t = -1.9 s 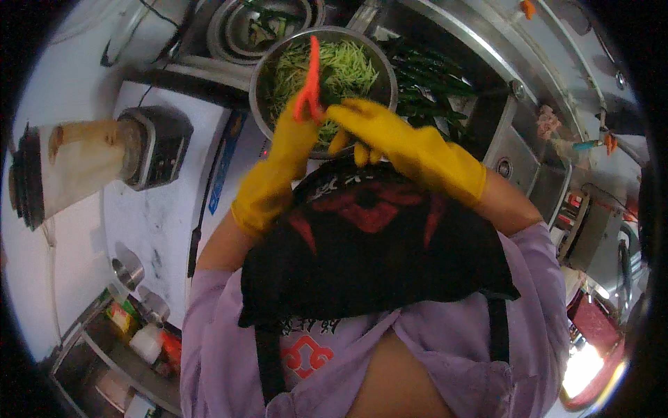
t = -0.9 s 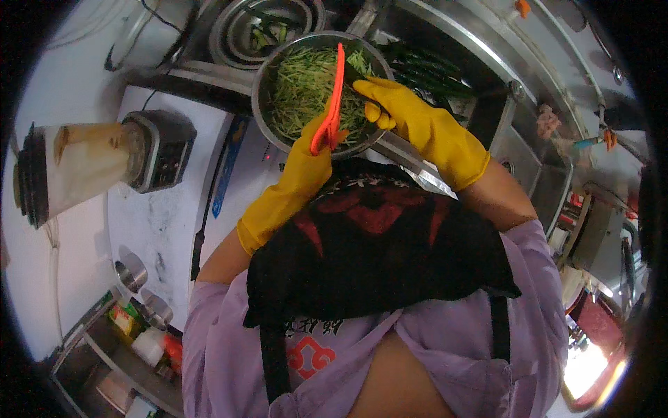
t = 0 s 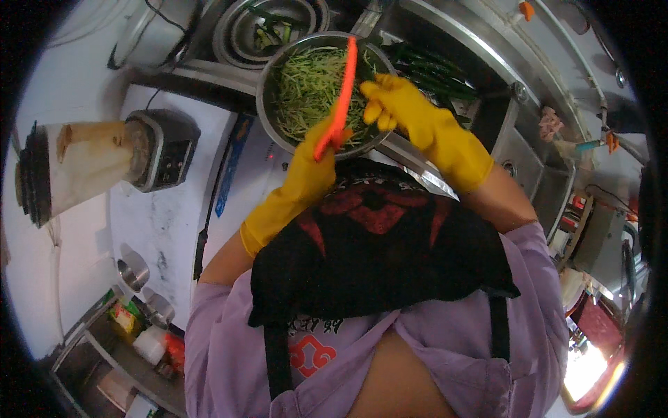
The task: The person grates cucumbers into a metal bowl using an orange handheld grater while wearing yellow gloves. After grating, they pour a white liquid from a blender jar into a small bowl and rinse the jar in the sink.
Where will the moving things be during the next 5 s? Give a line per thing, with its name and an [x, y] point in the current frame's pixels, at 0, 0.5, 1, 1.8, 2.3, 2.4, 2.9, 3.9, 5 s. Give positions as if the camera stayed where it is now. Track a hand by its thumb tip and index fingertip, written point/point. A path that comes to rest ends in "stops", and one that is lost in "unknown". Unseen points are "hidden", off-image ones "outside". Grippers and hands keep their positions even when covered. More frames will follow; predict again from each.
orange handheld grater: [341, 99] [333, 101] [309, 90] [321, 93] [292, 108] [282, 113] [263, 122] [259, 109] [273, 99]
dark green cucumber: [366, 75] [353, 87] [330, 106] [342, 84] [351, 77] [351, 77] [348, 70] hidden hidden
left hand: [327, 135]/[334, 112] [326, 137]/[328, 118] [315, 132]/[313, 103] [323, 131]/[323, 108] [287, 159]/[282, 131] [281, 161]/[275, 130] [265, 167]/[261, 154] [258, 150]/[252, 125] [270, 144]/[261, 120]
right hand: [360, 95]/[359, 101] [347, 98]/[349, 102] [330, 123]/[333, 113] [341, 101]/[343, 108] [352, 30]/[350, 28] [339, 31]/[344, 15] [354, 59]/[344, 51] [330, 108]/[319, 99] [437, 88]/[439, 86]

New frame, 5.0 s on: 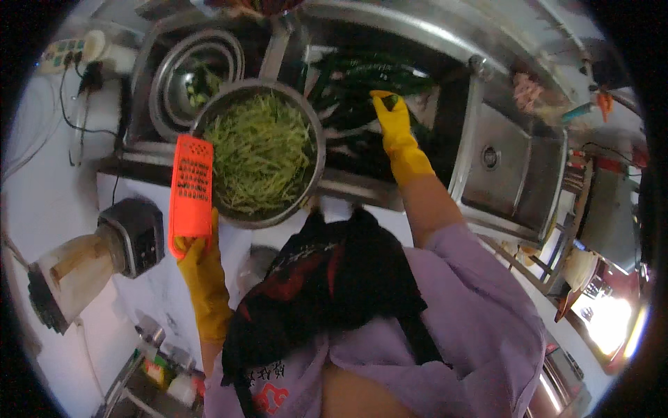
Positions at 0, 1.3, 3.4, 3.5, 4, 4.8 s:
orange handheld grater: [191, 193] [174, 202] [166, 213] [183, 205] [207, 187] [214, 204]
dark green cucumber: hidden [403, 20] outside [419, 86] [259, 183] [261, 140]
left hand: [200, 240]/[189, 216] [189, 246]/[176, 220] [185, 246]/[174, 222] [182, 236]/[186, 217] [235, 221]/[219, 191] [232, 244]/[218, 202]
right hand: [377, 97]/[380, 92] outside [404, 51]/[397, 29] [410, 106]/[411, 91] [279, 205]/[269, 163] [268, 168]/[267, 137]

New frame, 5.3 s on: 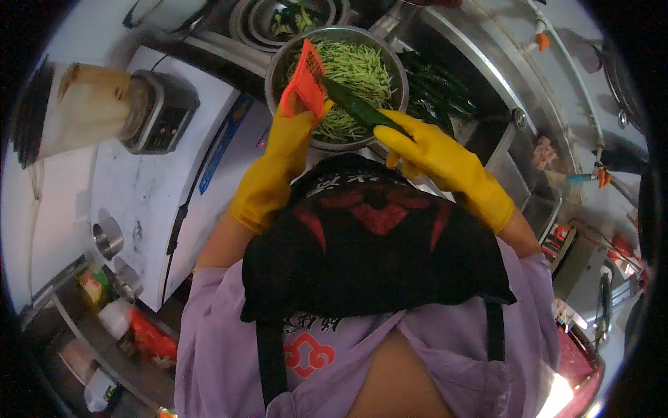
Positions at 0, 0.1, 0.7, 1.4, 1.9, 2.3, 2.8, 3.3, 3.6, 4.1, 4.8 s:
orange handheld grater: [306, 82] [332, 91] [333, 103] [332, 99] [312, 83] [342, 102] [319, 87] [338, 92] [309, 67] [341, 97] [339, 89]
dark green cucumber: [365, 113] [370, 91] [370, 89] [376, 85] [358, 112] [379, 88] [350, 109] [383, 68] [343, 107] [373, 72] [379, 56]
left hand: [322, 117]/[318, 83] [332, 126]/[331, 95] [337, 132]/[331, 105] [326, 143]/[329, 102] [325, 119]/[325, 87] [339, 133]/[336, 106] [331, 124]/[332, 96] [325, 135]/[328, 99] [326, 102]/[323, 73] [336, 131]/[336, 104] [332, 128]/[332, 95]
right hand: [388, 122]/[386, 113] [383, 114]/[382, 105] [373, 102]/[366, 101] [372, 98]/[368, 86] [375, 131]/[377, 109] [376, 108]/[371, 100] [357, 115]/[355, 105] [373, 73]/[375, 64] [366, 120]/[364, 108] [371, 87]/[363, 87] [376, 60]/[370, 62]

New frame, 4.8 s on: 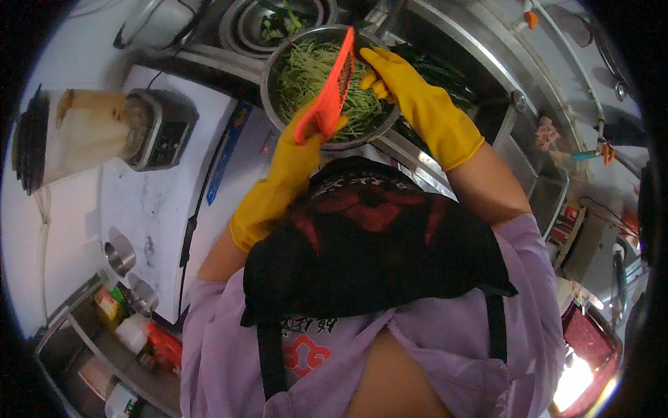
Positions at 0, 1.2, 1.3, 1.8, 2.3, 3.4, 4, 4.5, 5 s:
orange handheld grater: [331, 89] [309, 76] [333, 90] [321, 86] [316, 73] [284, 72] [264, 90] [229, 85] [237, 103]
dark green cucumber: [366, 51] [326, 89] [357, 54] [346, 53] [336, 52] [361, 57] [361, 57] [361, 57] [375, 66]
left hand: [328, 129]/[324, 95] [328, 113]/[322, 90] [334, 130]/[330, 103] [324, 123]/[320, 94] [328, 114]/[321, 85] [273, 122]/[268, 90] [261, 127]/[256, 104] [229, 132]/[226, 105] [234, 147]/[229, 116]
right hand: [364, 56]/[359, 58] [341, 100]/[336, 106] [354, 74]/[347, 82] [346, 69]/[338, 80] [341, 85]/[345, 105] [308, 13]/[319, 28] [383, 18]/[388, 9] outside [412, 48]/[408, 44]

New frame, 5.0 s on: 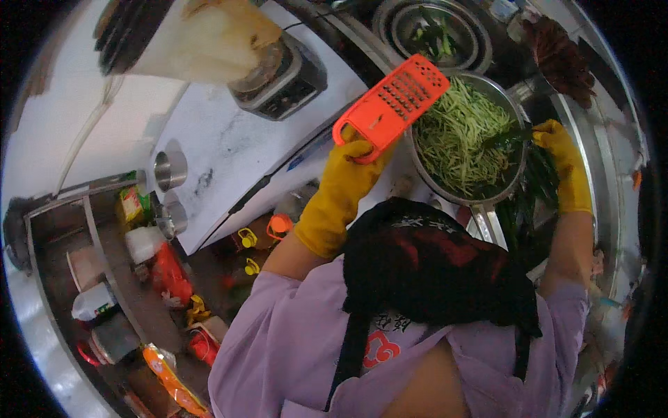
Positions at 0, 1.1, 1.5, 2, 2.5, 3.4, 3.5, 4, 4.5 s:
orange handheld grater: [391, 107] [440, 112] [443, 130] [428, 130] [438, 115] [440, 142] [439, 143] [433, 127] [437, 119]
long dark green cucumber: hidden hidden hidden [522, 201] [642, 192] [579, 199] [579, 198] [597, 164] [628, 180]
left hand: [369, 146]/[375, 113] [420, 143]/[428, 128] [428, 157]/[427, 134] [391, 143]/[397, 140] [399, 145]/[404, 138] [401, 165]/[401, 154] [399, 164]/[399, 152] [393, 158]/[397, 145] [398, 144]/[401, 140]
right hand: [538, 133]/[536, 126] [483, 161]/[485, 143] [525, 172]/[518, 171] [537, 195]/[528, 188] [626, 182]/[628, 179] [568, 205]/[569, 198] [566, 208]/[567, 201] [605, 167]/[594, 152] [617, 185]/[627, 180]

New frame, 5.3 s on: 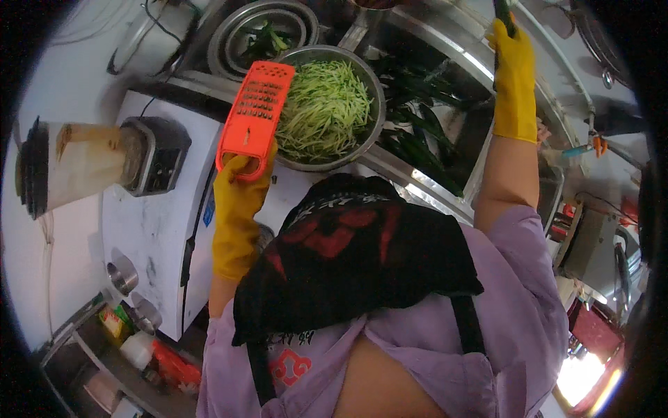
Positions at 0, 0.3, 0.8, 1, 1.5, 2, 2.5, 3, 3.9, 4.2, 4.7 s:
orange handheld grater: [256, 117] [267, 109] [286, 109] [278, 109] [240, 95] [259, 84] [269, 78] [267, 100] [294, 110] [308, 111] [295, 102]
long dark green cucumber: [504, 19] [458, 132] [351, 120] [339, 120] [334, 103] [315, 89] [440, 61] [359, 107] [359, 135] [355, 128] [347, 130]
left hand: [245, 158]/[247, 135] [256, 146]/[261, 123] [281, 137]/[281, 121] [274, 139]/[270, 120] [255, 119]/[247, 112] [249, 104]/[259, 91] [260, 106]/[275, 85] [273, 126]/[267, 103] [317, 141]/[316, 123] [325, 145]/[326, 128] [314, 142]/[313, 115]
right hand: [492, 21]/[493, 20] [450, 96]/[440, 95] [409, 114]/[407, 102] [363, 122]/[357, 104] [386, 106]/[368, 81] [399, 61]/[368, 39] [352, 83]/[346, 67] [384, 144]/[378, 104] [366, 159]/[363, 123] [356, 152]/[356, 124] [345, 147]/[345, 116]

